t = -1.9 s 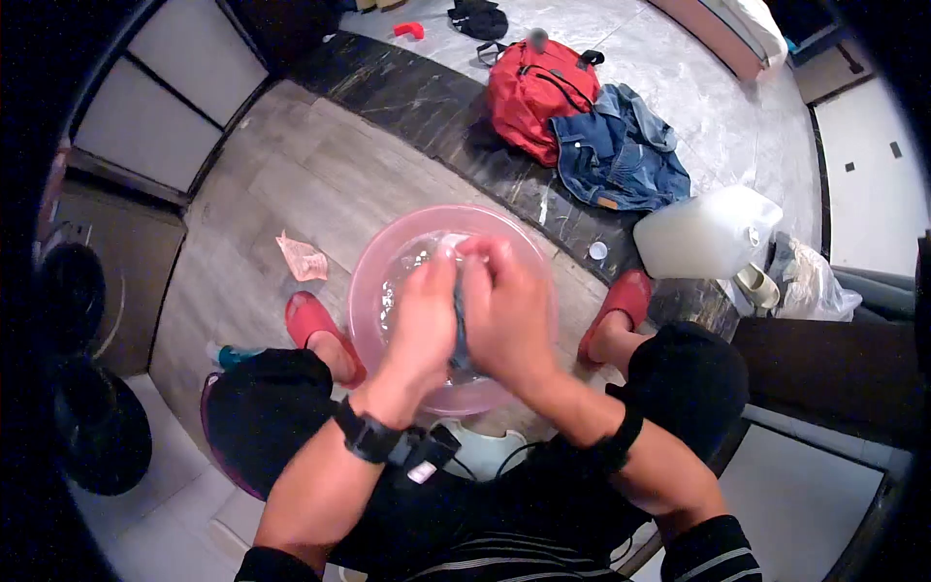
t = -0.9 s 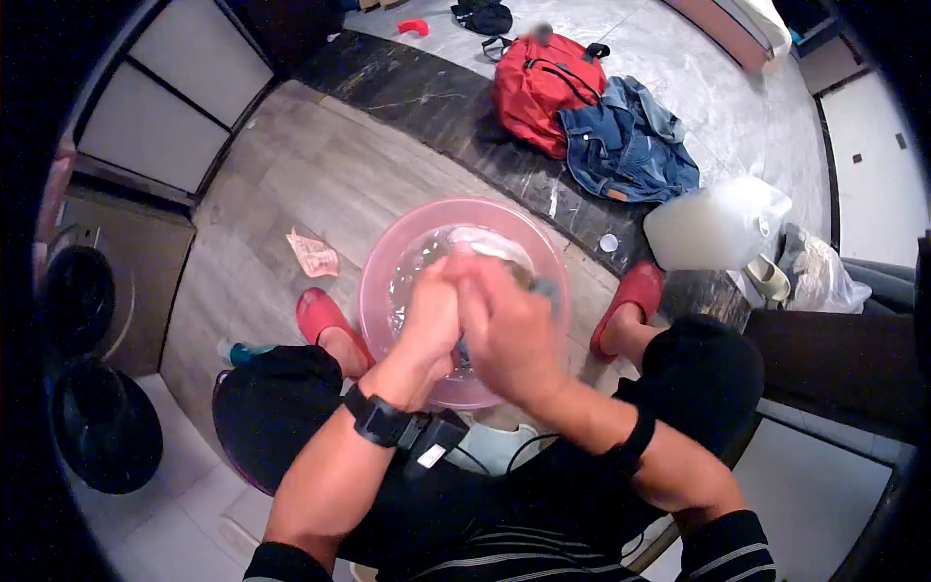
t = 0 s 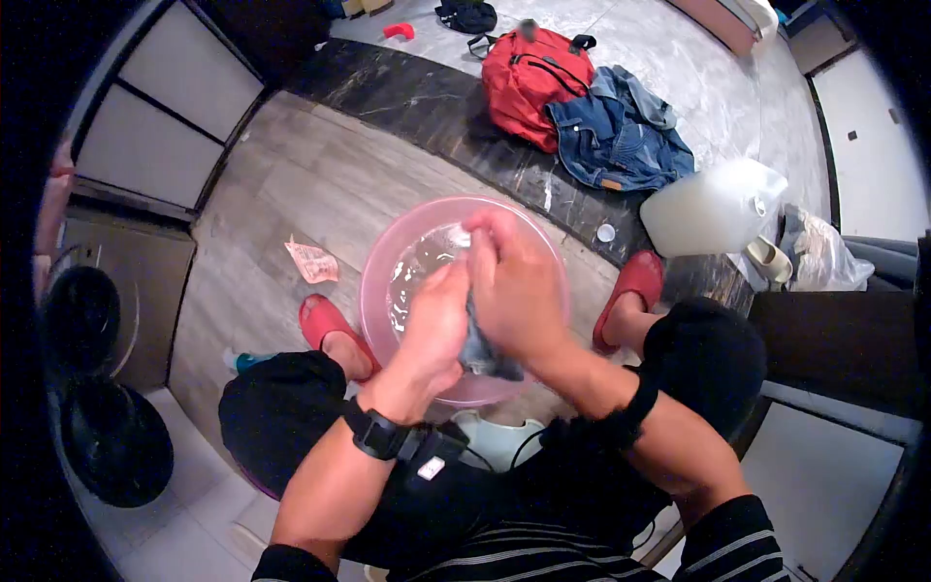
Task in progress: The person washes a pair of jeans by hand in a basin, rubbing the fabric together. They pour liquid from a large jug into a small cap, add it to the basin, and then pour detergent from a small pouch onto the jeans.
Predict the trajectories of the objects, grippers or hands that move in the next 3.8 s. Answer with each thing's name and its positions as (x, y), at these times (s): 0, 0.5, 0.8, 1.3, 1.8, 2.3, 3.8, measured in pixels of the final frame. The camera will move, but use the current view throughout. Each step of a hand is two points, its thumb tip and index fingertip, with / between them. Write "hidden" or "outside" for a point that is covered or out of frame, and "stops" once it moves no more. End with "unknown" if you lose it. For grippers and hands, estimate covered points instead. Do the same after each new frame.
ripped light blue jeans: (480, 346) (488, 334) (488, 293) (485, 285) (466, 297) (472, 298) (475, 354)
left hand: (464, 257)/(493, 257) (475, 263)/(505, 268) (428, 251)/(476, 264) (409, 245)/(429, 264) (397, 260)/(433, 270) (461, 325)/(459, 295) (460, 233)/(477, 256)
right hand: (476, 241)/(475, 232) (486, 219)/(486, 213) (528, 183)/(510, 176) (537, 199)/(515, 189) (498, 257)/(489, 251) (498, 244)/(487, 263) (484, 236)/(479, 219)

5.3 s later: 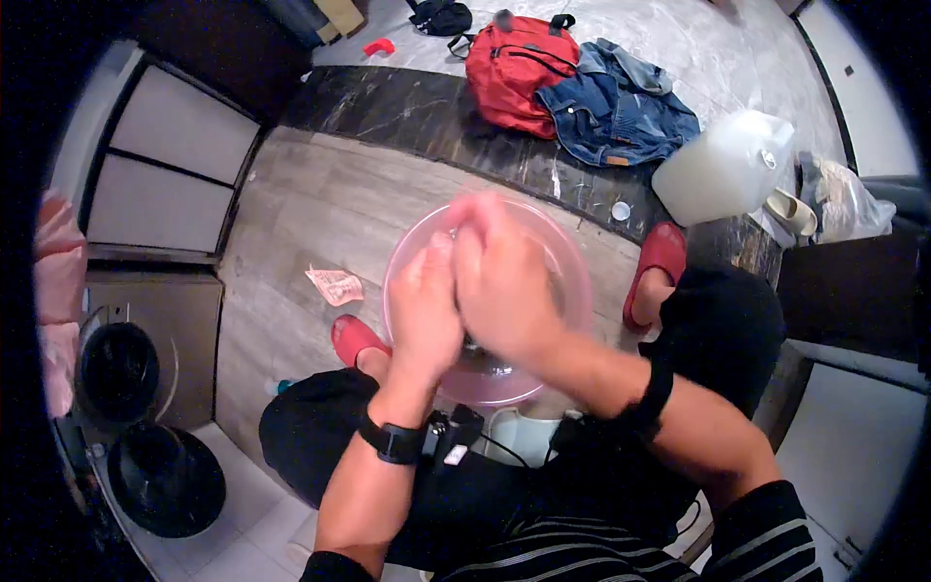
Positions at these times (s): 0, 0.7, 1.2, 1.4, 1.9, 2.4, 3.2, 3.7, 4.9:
ripped light blue jeans: (471, 346) (497, 332) (505, 327) (491, 347) (491, 338) (499, 331) (480, 290) (477, 295) (515, 256)
left hand: (451, 247)/(472, 259) (458, 244)/(483, 249) (465, 237)/(488, 250) (467, 255)/(479, 265) (471, 244)/(494, 254) (461, 241)/(485, 254) (407, 248)/(466, 240) (399, 260)/(461, 249) (469, 284)/(470, 279)
right hand: (465, 231)/(458, 217) (474, 224)/(472, 209) (483, 222)/(479, 209) (474, 241)/(468, 229) (477, 228)/(472, 213) (482, 233)/(472, 214) (503, 203)/(486, 190) (503, 208)/(488, 198) (585, 154)/(544, 165)

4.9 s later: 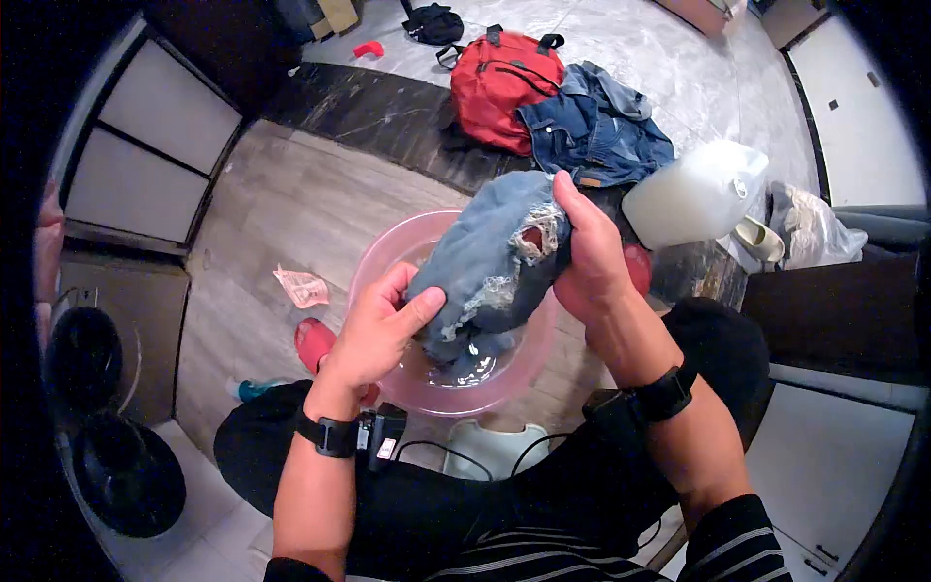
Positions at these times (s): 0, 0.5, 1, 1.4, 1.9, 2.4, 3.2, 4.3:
ripped light blue jeans: (487, 269) (473, 269) (438, 273) (420, 289) (418, 298) (476, 292) (420, 269) (433, 309)
left hand: (441, 294)/(440, 289) (407, 257)/(444, 254) (407, 251)/(444, 246) (392, 246)/(428, 247) (373, 242)/(422, 230) (463, 315)/(465, 285) (394, 247)/(436, 250) (400, 255)/(440, 255)
right hand: (563, 175)/(522, 183) (548, 182)/(534, 180) (420, 279)/(440, 267) (415, 294)/(421, 257) (428, 259)/(427, 256) (499, 189)/(472, 215) (407, 271)/(417, 245) (421, 220)/(426, 231)

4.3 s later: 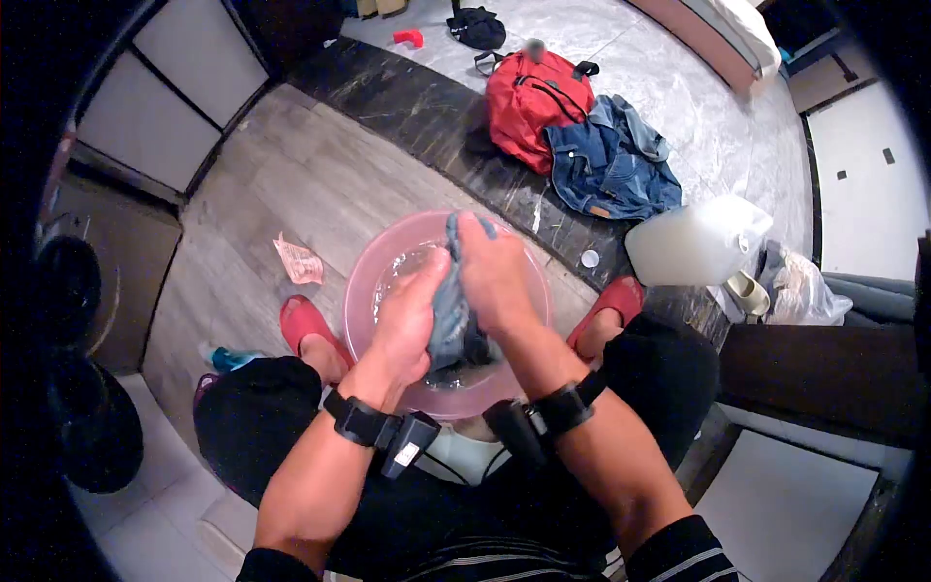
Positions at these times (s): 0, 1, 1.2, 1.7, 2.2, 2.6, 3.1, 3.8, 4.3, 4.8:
ripped light blue jeans: (452, 308) (469, 315) (483, 292) (465, 281) (424, 294) (439, 272) (432, 280) (419, 315) (458, 316) (452, 285)
left hand: (432, 249)/(469, 257) (441, 261)/(485, 278) (428, 287)/(450, 283) (378, 257)/(422, 256) (381, 227)/(412, 234) (398, 245)/(430, 269) (418, 254)/(450, 274) (425, 255)/(458, 273) (424, 253)/(462, 265) (356, 231)/(401, 243)
right hand: (457, 219)/(455, 230) (494, 220)/(481, 242) (566, 192)/(522, 205) (565, 191)/(526, 203) (425, 263)/(439, 262) (418, 259)/(432, 250) (406, 276)/(425, 253) (393, 313)/(412, 287) (480, 229)/(492, 229) (530, 232)/(518, 237)

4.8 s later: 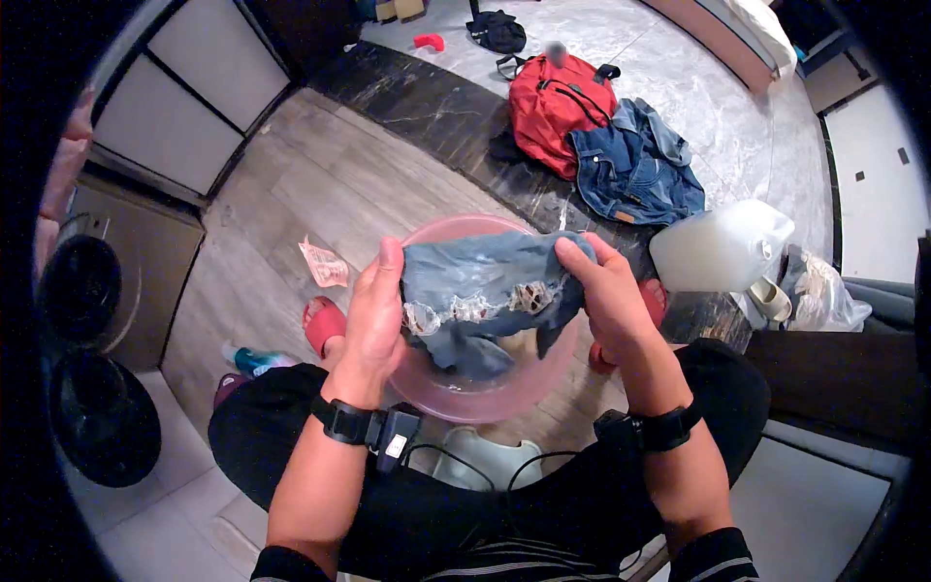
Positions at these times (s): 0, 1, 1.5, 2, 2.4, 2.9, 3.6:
ripped light blue jeans: (483, 291) (465, 309) (456, 313) (466, 307) (467, 307) (480, 320) (503, 336)
pink detergent pouch: (324, 265) (324, 265) (324, 265) (324, 265) (323, 260) (338, 227) (461, 350)
left hand: (387, 236)/(432, 248) (424, 261)/(429, 270) (339, 268)/(335, 271) (333, 275)/(324, 276) (318, 268)/(319, 277) (316, 215)/(321, 216) (432, 318)/(422, 318)
right hand: (561, 239)/(549, 244) (525, 273)/(509, 290) (515, 269)/(501, 285) (524, 269)/(508, 285) (528, 267)/(507, 287) (530, 268)/(510, 285) (528, 276)/(507, 291)

